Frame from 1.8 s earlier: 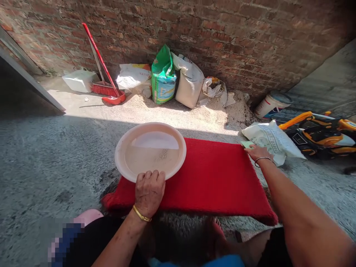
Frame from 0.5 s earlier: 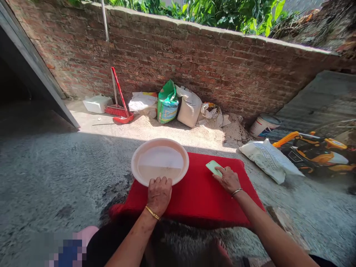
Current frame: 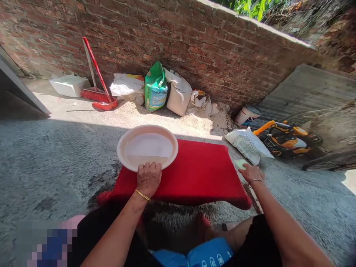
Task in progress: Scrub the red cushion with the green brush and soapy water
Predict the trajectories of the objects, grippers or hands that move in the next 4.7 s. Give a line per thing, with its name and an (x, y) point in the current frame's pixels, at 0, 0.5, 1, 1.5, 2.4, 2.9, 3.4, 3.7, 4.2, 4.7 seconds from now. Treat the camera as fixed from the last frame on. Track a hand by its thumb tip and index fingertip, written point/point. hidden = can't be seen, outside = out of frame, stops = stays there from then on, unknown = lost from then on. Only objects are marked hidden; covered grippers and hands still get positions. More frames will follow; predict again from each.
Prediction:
light green scrub brush: (242, 165) (179, 162) (252, 172) (186, 159) (244, 179) (184, 177) (190, 185) (199, 184) (181, 193) (258, 205)
right hand: (238, 167)/(242, 165) (180, 170)/(179, 163) (250, 175)/(253, 172) (187, 166)/(186, 159) (240, 181)/(244, 178) (188, 187)/(184, 177) (191, 195)/(190, 184) (200, 196)/(198, 185) (183, 205)/(181, 192) (259, 209)/(257, 201)

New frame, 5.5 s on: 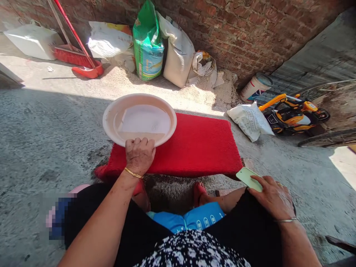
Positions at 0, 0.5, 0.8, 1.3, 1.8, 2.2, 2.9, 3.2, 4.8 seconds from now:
light green scrub brush: (250, 179) (171, 151) (195, 147) (191, 139) (186, 137) (180, 139) (235, 143) (235, 144) (213, 164)
left hand: (153, 147)/(152, 146) (151, 148)/(152, 146) (151, 148)/(151, 148) (151, 148)/(151, 148) (151, 148)/(150, 148) (150, 148)/(150, 147) (150, 148)/(151, 147) (150, 148)/(150, 147) (140, 150)/(142, 144)
right hand: (249, 184)/(250, 176) (175, 159)/(172, 150) (195, 153)/(193, 146) (190, 144)/(189, 138) (185, 144)/(187, 137) (181, 146)/(179, 138) (233, 148)/(235, 143) (230, 149)/(234, 145) (214, 172)/(214, 164)

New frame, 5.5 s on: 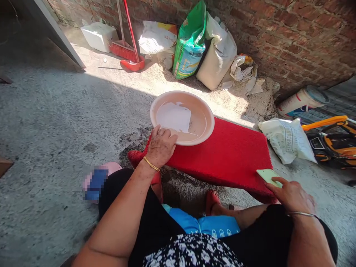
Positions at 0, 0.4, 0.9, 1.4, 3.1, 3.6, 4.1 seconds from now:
light green scrub brush: (270, 178) (185, 165) (288, 192) (256, 186) hidden hidden (213, 145)
left hand: (173, 142)/(176, 139) (174, 142)/(177, 139) (184, 145)/(186, 140) (193, 144)/(193, 138) (192, 147)/(190, 142) (191, 146)/(190, 143) (190, 145)/(190, 141)
right hand: (264, 179)/(272, 179) (190, 177)/(189, 165) (282, 196)/(286, 191) (259, 198)/(255, 187) unknown

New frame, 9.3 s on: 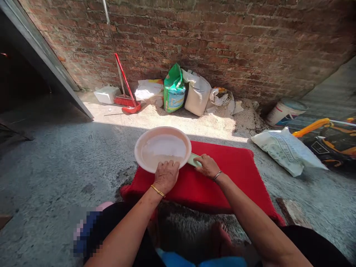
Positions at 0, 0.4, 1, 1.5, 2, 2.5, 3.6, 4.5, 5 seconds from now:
light green scrub brush: (194, 160) (197, 159) (204, 166) (200, 143) (250, 151) (235, 151) (228, 155) (224, 165) (222, 172)
right hand: (198, 168)/(196, 160) (199, 166)/(197, 159) (211, 174)/(203, 167) (200, 150)/(201, 145) (246, 156)/(249, 152) (235, 155)/(236, 151) (231, 164)/(229, 158) unknown

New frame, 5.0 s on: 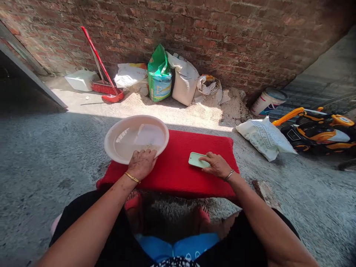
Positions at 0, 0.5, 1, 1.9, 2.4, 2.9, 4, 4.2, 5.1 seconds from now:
light green scrub brush: (199, 160) (219, 155) (213, 160) (211, 159) (156, 176) (253, 181) (176, 189) (226, 192) (249, 192)
left hand: (155, 158)/(154, 155) (151, 165)/(153, 158) (143, 163)/(147, 161) (140, 173)/(142, 166) (153, 164)/(150, 165) (154, 166)/(151, 162) (155, 164)/(154, 157) (155, 165)/(153, 159) (152, 168)/(152, 162)
right hand: (206, 168)/(202, 160) (218, 162)/(219, 154) (210, 166)/(213, 159) (209, 164)/(211, 159) (163, 185)/(159, 175) (250, 186)/(251, 179) (182, 202)/(181, 188) (228, 205)/(227, 193) (245, 198)/(249, 191)

